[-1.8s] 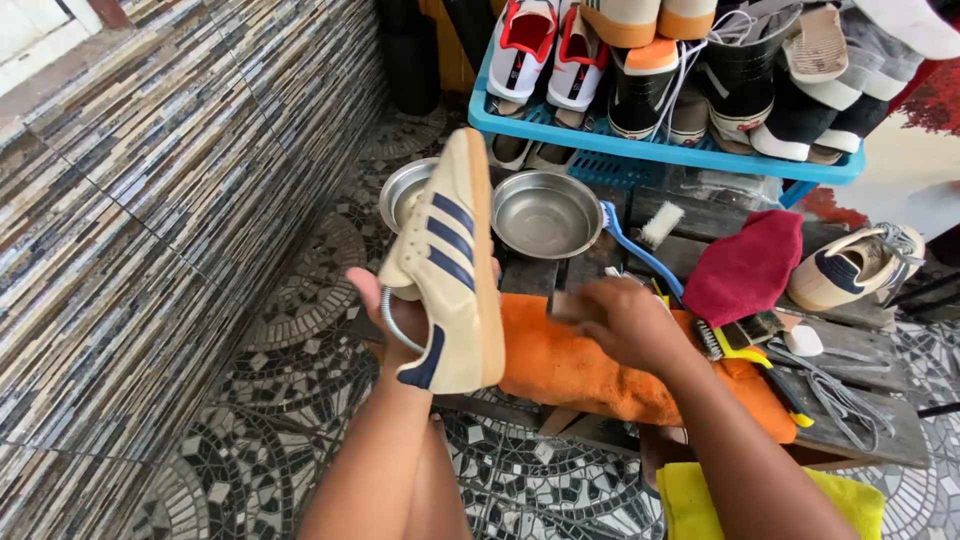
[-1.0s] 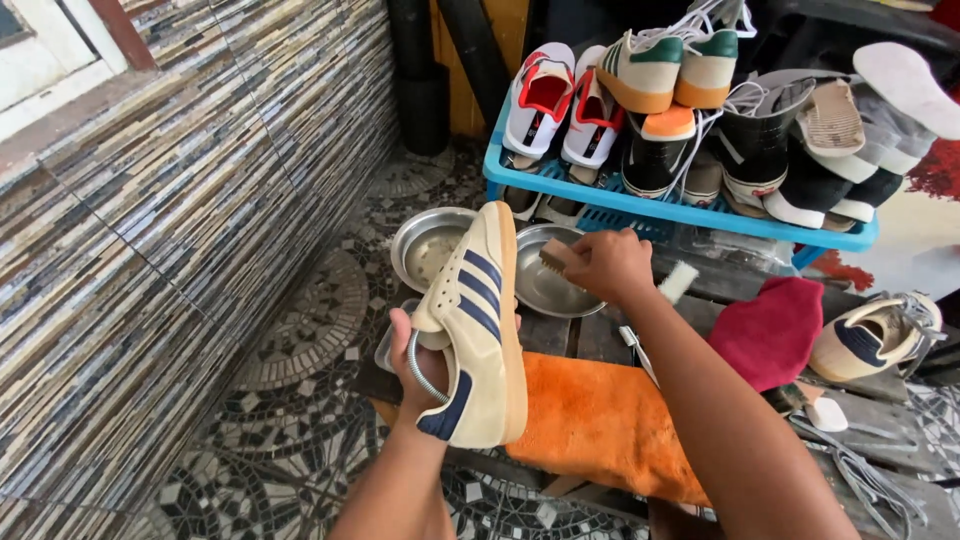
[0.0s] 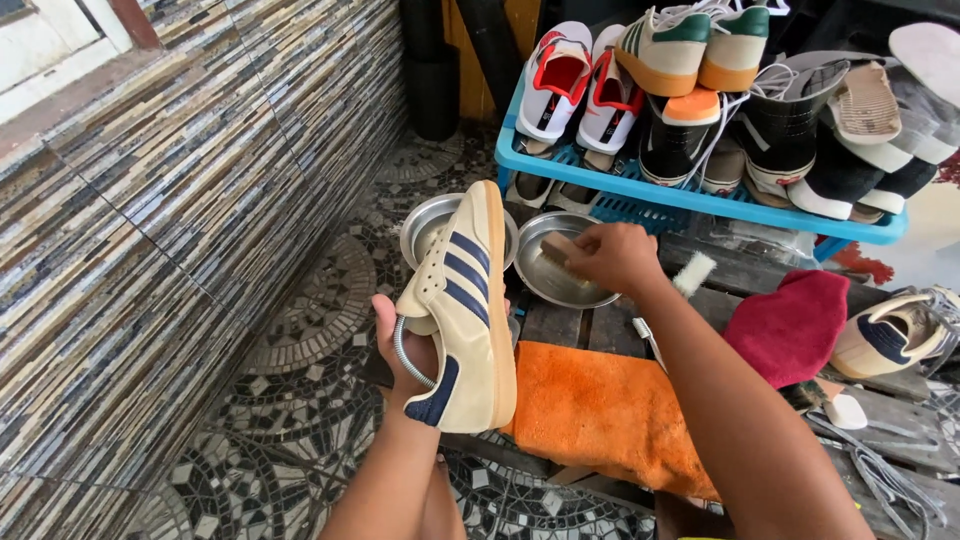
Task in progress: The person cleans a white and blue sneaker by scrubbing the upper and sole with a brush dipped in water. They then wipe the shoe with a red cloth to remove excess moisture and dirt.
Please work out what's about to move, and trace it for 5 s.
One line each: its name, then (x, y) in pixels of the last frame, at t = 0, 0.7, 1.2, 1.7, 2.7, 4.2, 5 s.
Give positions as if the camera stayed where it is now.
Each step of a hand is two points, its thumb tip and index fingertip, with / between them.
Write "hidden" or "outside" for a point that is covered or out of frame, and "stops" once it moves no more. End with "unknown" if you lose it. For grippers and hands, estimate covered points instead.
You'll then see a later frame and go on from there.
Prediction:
cream sneaker with navy stripes: (462, 312) (474, 317) (483, 321) (492, 325) (514, 353) (557, 388) (561, 403)
wooden scrub brush: (561, 251) (584, 240) (570, 280) (585, 333) (587, 355) (672, 365) (638, 397)
left hand: (383, 303)/(462, 262) (389, 296)/(467, 259) (397, 296)/(475, 266) (402, 302)/(488, 270) (424, 310)/(514, 287) (508, 299)/(565, 309) (522, 318)/(590, 315)
right hand: (572, 263)/(576, 245) (591, 240)/(602, 239) (581, 293)/(595, 276) (589, 367)/(600, 332) (595, 389)/(601, 355) (672, 416)/(688, 338) (618, 455)/(629, 398)

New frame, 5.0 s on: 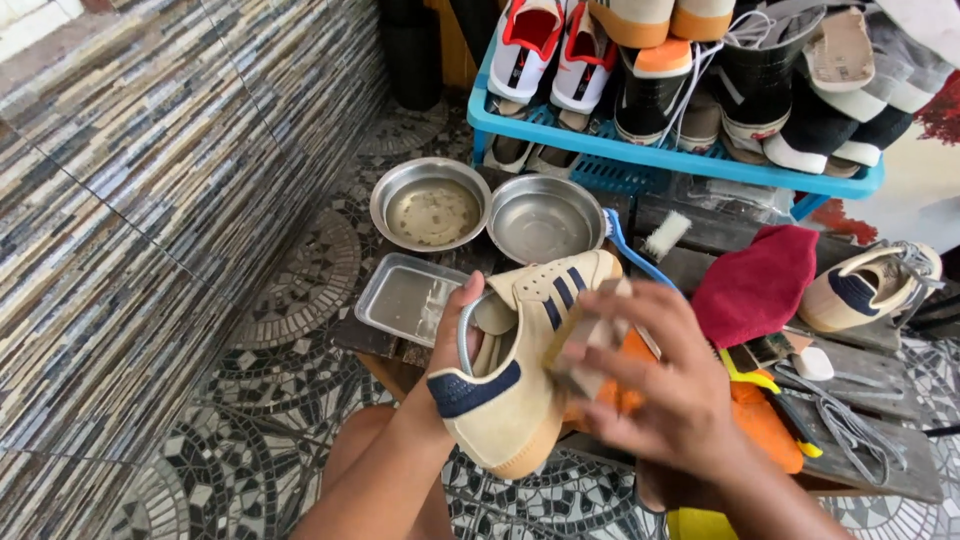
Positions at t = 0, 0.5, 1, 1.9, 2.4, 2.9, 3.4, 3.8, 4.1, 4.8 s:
cream sneaker with navy stripes: (522, 357) (524, 356) (529, 365) (534, 371) (540, 372) (548, 386) (549, 385) (548, 390) (550, 385) (549, 393)
wooden scrub brush: (588, 345) (597, 340) (606, 319) (607, 315) (593, 363) (631, 289) (591, 346) (604, 323) (597, 333) (600, 320)
left hand: (482, 274)/(552, 271) (481, 276)/(542, 269) (488, 282)/(555, 261) (501, 290)/(559, 266) (511, 298)/(562, 269) (525, 314)/(574, 276) (531, 316)/(578, 278) (533, 322)/(575, 281) stops
right hand: (569, 402)/(578, 345) (583, 358)/(586, 329) (593, 346)/(604, 305) (588, 339)/(606, 294) (588, 414)/(575, 357) (606, 316)/(616, 271) (590, 391)/(570, 341) (601, 345)/(590, 306) (589, 363)/(587, 329) (598, 344)/(584, 315)

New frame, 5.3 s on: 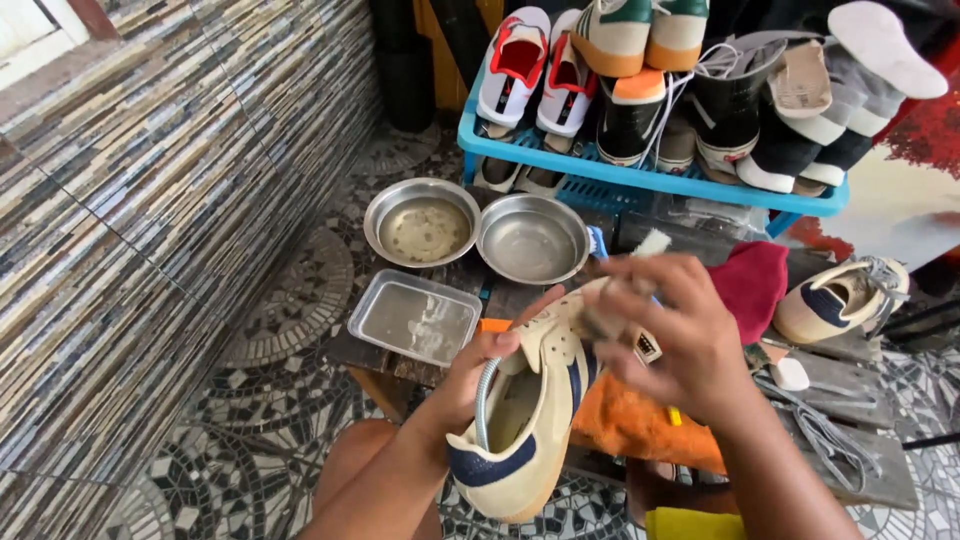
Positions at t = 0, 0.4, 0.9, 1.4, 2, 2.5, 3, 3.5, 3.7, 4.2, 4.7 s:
cream sneaker with navy stripes: (534, 393) (537, 399) (522, 376) (515, 371) (514, 371) (509, 368) (517, 372) (520, 374) (522, 374) stops
wooden scrub brush: (612, 307) (621, 304) (624, 334) (588, 348) (581, 358) (617, 314) (567, 368) (610, 309) (560, 368) (610, 300) (588, 341)
left hand: (516, 333)/(567, 290) (519, 341)/(574, 297) (482, 307)/(552, 293) (473, 295)/(558, 291) (470, 294)/(540, 284) (468, 298)/(541, 288) (473, 306)/(538, 273) (476, 316)/(534, 270) (493, 317)/(545, 270) (502, 327)/(548, 271) (512, 333)/(549, 274)
right hand: (599, 340)/(596, 293) (596, 337)/(593, 297) (607, 367)/(614, 336) (573, 378)/(580, 343) (562, 401)/(579, 364) (590, 346)/(604, 317) (552, 407)/(566, 361) (590, 335)/(600, 309) (554, 401)/(553, 360) (593, 325)/(605, 296) (574, 361)/(575, 346)

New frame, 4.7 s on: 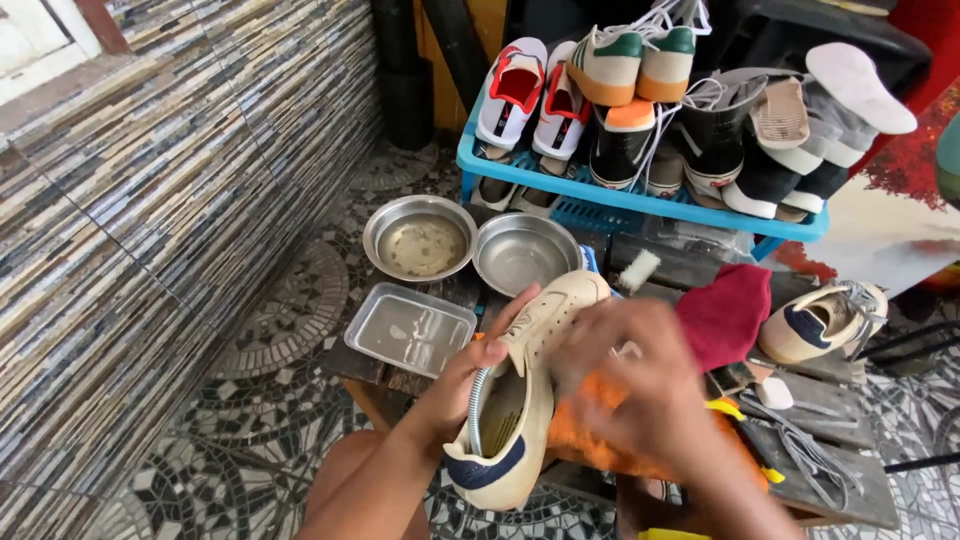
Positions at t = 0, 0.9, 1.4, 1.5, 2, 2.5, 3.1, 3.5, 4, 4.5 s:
wooden scrub brush: (578, 353) (579, 331) (606, 314) (571, 363) (585, 334) (603, 327) (619, 305) (618, 304) (567, 383) (583, 350)
left hand: (506, 345)/(541, 289) (517, 355)/(550, 294) (518, 361)/(552, 290) (511, 356)/(551, 291) (503, 350)/(552, 290) (519, 362)/(554, 292) (526, 374)/(566, 291) (521, 369)/(553, 294) (515, 357)/(556, 297) (506, 355)/(550, 291)
right hand: (564, 372)/(565, 357) (569, 359)/(570, 330) (585, 352)/(589, 314) (565, 400)/(566, 363) (576, 376)/(573, 342) (581, 359)/(585, 318) (597, 340)/(605, 299) (600, 330)/(604, 297) (559, 389)/(557, 371) (572, 369)/(573, 345)

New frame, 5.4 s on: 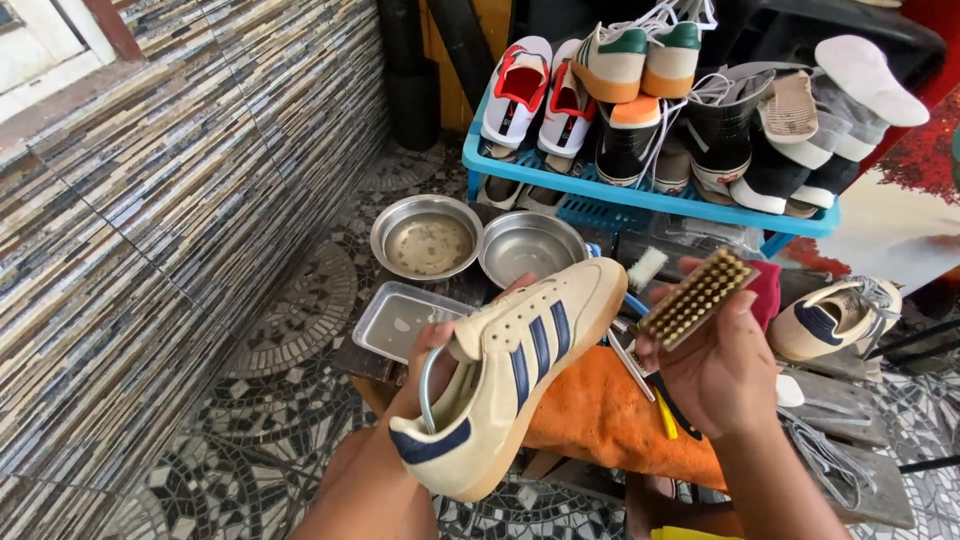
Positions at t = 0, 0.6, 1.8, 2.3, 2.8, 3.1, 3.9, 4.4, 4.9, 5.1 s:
cream sneaker with navy stripes: (507, 372) (492, 359) (445, 309) stops
wooden scrub brush: (696, 300) (662, 327) (529, 243) (528, 246) (541, 208) (549, 235) (532, 320) (597, 144) (552, 219) (609, 152)
left hand: (457, 330)/(529, 276) (429, 286)/(488, 257) (372, 287)/(420, 257) (376, 291)/(420, 243) (376, 289)/(420, 257) (377, 284)/(421, 238) (375, 286)/(424, 249) (375, 283)/(433, 252) (371, 289)/(423, 259) (373, 286)/(429, 260)
right hand: (748, 290)/(684, 271) (702, 311)/(651, 286) (534, 257)/(541, 238) (533, 259)/(539, 242) (549, 207)/(554, 202) (551, 230)/(559, 234) (543, 311)/(543, 303) (612, 134)/(592, 139) (558, 209)/(566, 207) (634, 126)/(601, 144)

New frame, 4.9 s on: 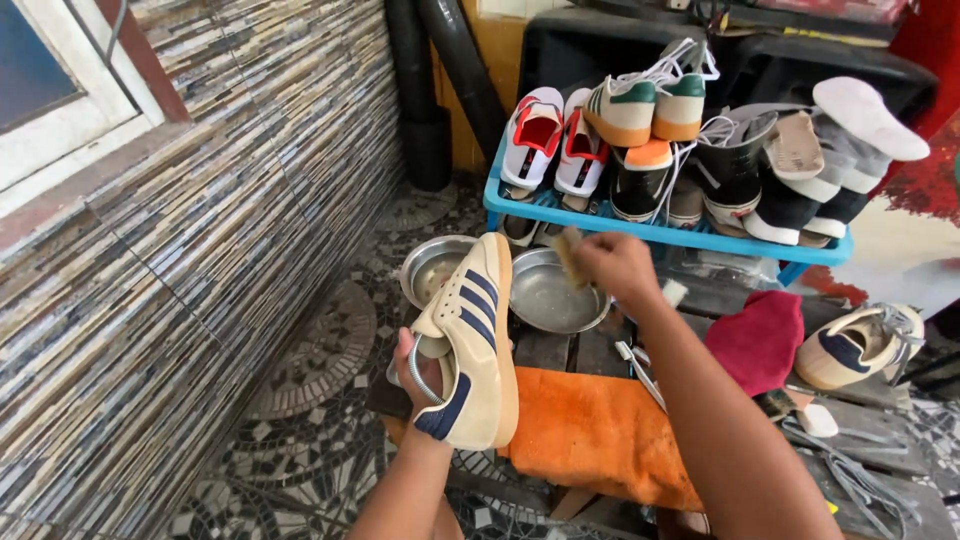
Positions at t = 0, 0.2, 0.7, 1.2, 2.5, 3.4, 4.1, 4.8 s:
wooden scrub brush: (571, 256) (625, 194) (579, 277) (580, 264) (578, 260) (594, 206) (560, 312) (557, 394)
right hand: (577, 246)/(584, 244) (649, 171)/(617, 187) (571, 271)/(587, 270) (586, 282)/(583, 248) (562, 258)/(584, 273) (595, 187)/(583, 198) (550, 310)/(567, 302) (548, 386)/(551, 379)

